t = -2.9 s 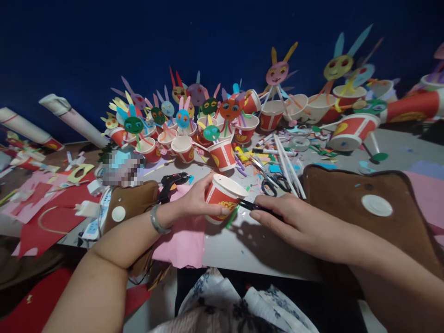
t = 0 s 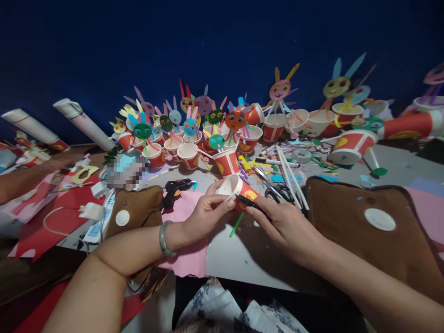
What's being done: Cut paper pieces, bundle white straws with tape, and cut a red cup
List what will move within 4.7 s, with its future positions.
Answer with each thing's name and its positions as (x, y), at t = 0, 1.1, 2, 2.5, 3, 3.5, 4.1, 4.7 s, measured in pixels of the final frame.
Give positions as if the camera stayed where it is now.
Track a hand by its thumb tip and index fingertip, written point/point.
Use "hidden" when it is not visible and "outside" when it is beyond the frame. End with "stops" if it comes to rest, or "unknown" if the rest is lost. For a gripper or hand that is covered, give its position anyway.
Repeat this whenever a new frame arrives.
red paper cup with gold emblem: (239, 193) (235, 211) (236, 214) (238, 212) (239, 212) (238, 217) (236, 228) (228, 242)
small black thread snips: (250, 203) (261, 200) (255, 207) (252, 209) (253, 208) (252, 209) (255, 211) (250, 219)
left hand: (236, 200)/(243, 204) (226, 191)/(220, 203) (232, 206)/(229, 216) (231, 208)/(229, 218) (232, 208)/(231, 219) (231, 207)/(227, 219) (224, 205)/(226, 216) (229, 211)/(224, 222)
right hand: (248, 207)/(252, 217) (254, 207)/(261, 209) (250, 212)/(259, 217) (250, 215)/(256, 221) (250, 215)/(257, 221) (251, 218)/(260, 225) (254, 217)/(264, 219) (253, 225)/(263, 229)

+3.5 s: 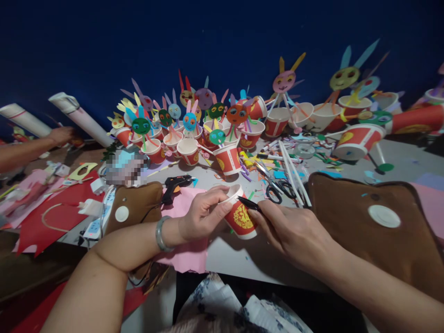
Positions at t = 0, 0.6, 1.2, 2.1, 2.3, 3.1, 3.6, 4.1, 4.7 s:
red paper cup with gold emblem: (239, 214) (237, 225) (228, 239) (226, 240) (233, 233) (233, 210) (217, 219) (208, 232) (207, 239)
small black thread snips: (254, 205) (256, 208) (251, 216) (251, 218) (269, 199) (255, 205) (249, 216) (245, 228) (241, 238)
left hand: (232, 203)/(227, 216) (225, 202)/(227, 212) (230, 208)/(225, 219) (230, 209)/(221, 219) (229, 203)/(227, 212) (226, 191)/(227, 192) (225, 200)/(226, 204) (224, 216)/(226, 220) (222, 223)/(225, 229)
right hand: (253, 215)/(262, 221) (256, 214)/(266, 216) (254, 222)/(264, 226) (253, 223)/(261, 229) (262, 207)/(268, 213) (251, 213)/(256, 214) (249, 221)/(256, 221) (248, 235)/(257, 236) (244, 243)/(254, 244)

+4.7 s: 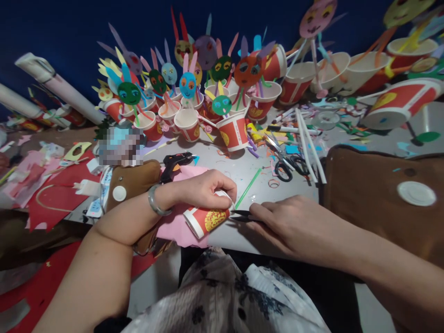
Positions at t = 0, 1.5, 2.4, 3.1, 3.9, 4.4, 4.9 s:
red paper cup with gold emblem: (209, 218) (216, 206) (216, 210) (222, 201) (229, 201) (231, 202) (231, 204)
small black thread snips: (246, 216) (252, 205) (250, 208) (256, 200) (256, 195) (255, 195) (287, 165)
left hand: (225, 203)/(228, 208) (229, 189)/(232, 192) (231, 199)/(233, 203) (235, 183)/(233, 185) (233, 180)/(235, 182) (233, 180)/(234, 181) (233, 178)/(232, 180)
right hand: (249, 222)/(260, 223) (256, 212)/(269, 217) (252, 215)/(262, 215) (252, 206)/(266, 217) (255, 202)/(259, 209) (255, 202)/(266, 212) (283, 182)/(277, 185)

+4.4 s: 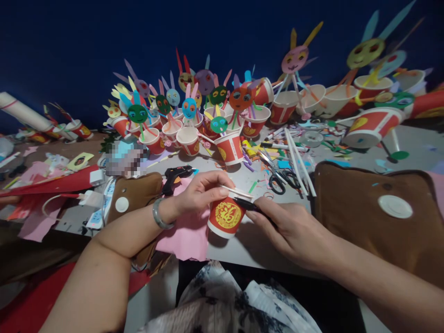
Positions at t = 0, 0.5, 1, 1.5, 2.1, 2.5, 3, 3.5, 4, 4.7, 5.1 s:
red paper cup with gold emblem: (228, 213) (228, 215) (232, 221) (236, 218) (234, 204) (234, 208) (235, 213) (235, 214) (235, 213) (233, 192) (233, 182)
small black thread snips: (250, 206) (275, 180) (266, 198) (268, 194) (254, 196) (250, 195) (251, 198) (251, 200) (270, 185) (261, 183) (269, 180)
left hand: (229, 192)/(231, 193) (230, 190)/(228, 192) (241, 205)/(234, 205) (238, 210)/(234, 203) (238, 196)/(234, 188) (234, 198)/(235, 188) (234, 202)/(235, 192) (234, 203)/(236, 194) (233, 203)/(235, 192) (228, 177)/(232, 162) (242, 204)/(230, 164)
right hand: (249, 213)/(260, 222) (272, 194)/(269, 198) (250, 205)/(262, 214) (252, 200)/(257, 204) (250, 202)/(252, 198) (250, 201)/(261, 206) (251, 205)/(263, 210) (253, 206)/(266, 213) (264, 190)/(273, 204) (250, 190)/(258, 196) (254, 185)/(257, 179)

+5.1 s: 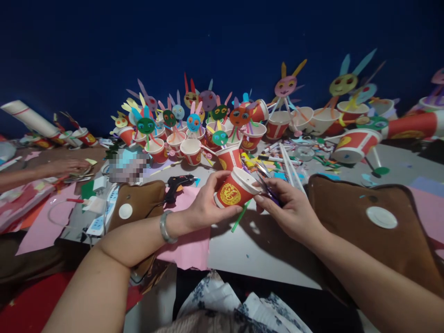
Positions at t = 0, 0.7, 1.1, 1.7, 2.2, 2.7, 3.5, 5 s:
red paper cup with gold emblem: (234, 191) (244, 200) (239, 209) (242, 224) (241, 215) (240, 215) (241, 224) (233, 203)
small black thread snips: (268, 190) (291, 182) (272, 194) (265, 202) (268, 198) (268, 203) (263, 205) (255, 203)
left hand: (243, 212)/(232, 175) (238, 194)/(240, 180) (237, 200)/(242, 182) (242, 212)/(242, 206) (243, 212)/(237, 204) (241, 210)/(235, 206) (245, 217)/(239, 213) (236, 192)/(231, 194)
right hand: (254, 194)/(256, 189) (275, 187)/(267, 178) (257, 196)/(263, 207) (251, 205)/(263, 214) (254, 203)/(257, 205) (255, 205)/(253, 205) (253, 210)/(254, 212) (249, 211)/(252, 199)

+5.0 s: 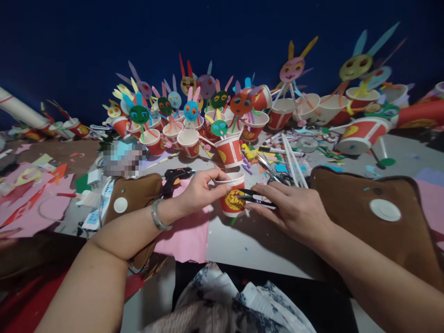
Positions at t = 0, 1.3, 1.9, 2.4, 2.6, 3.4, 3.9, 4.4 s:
red paper cup with gold emblem: (232, 196) (231, 193) (229, 212) (231, 210) (232, 207) (234, 197) (232, 196) (233, 206)
small black thread snips: (255, 196) (256, 203) (257, 205) (257, 204) (258, 207) (260, 197) (258, 203) (259, 202)
left hand: (236, 186)/(230, 187) (240, 196)/(230, 200) (238, 198)/(232, 200) (237, 192)/(230, 196) (236, 190)/(230, 194) (237, 187)/(235, 191) (241, 196)/(238, 198) (238, 194)/(233, 194)
right hand: (248, 204)/(251, 192) (251, 207)/(259, 202) (254, 213)/(256, 211) (251, 211)/(250, 207) (251, 215)/(249, 207) (252, 201)/(258, 194) (251, 207)/(262, 205) (255, 207)/(260, 210)

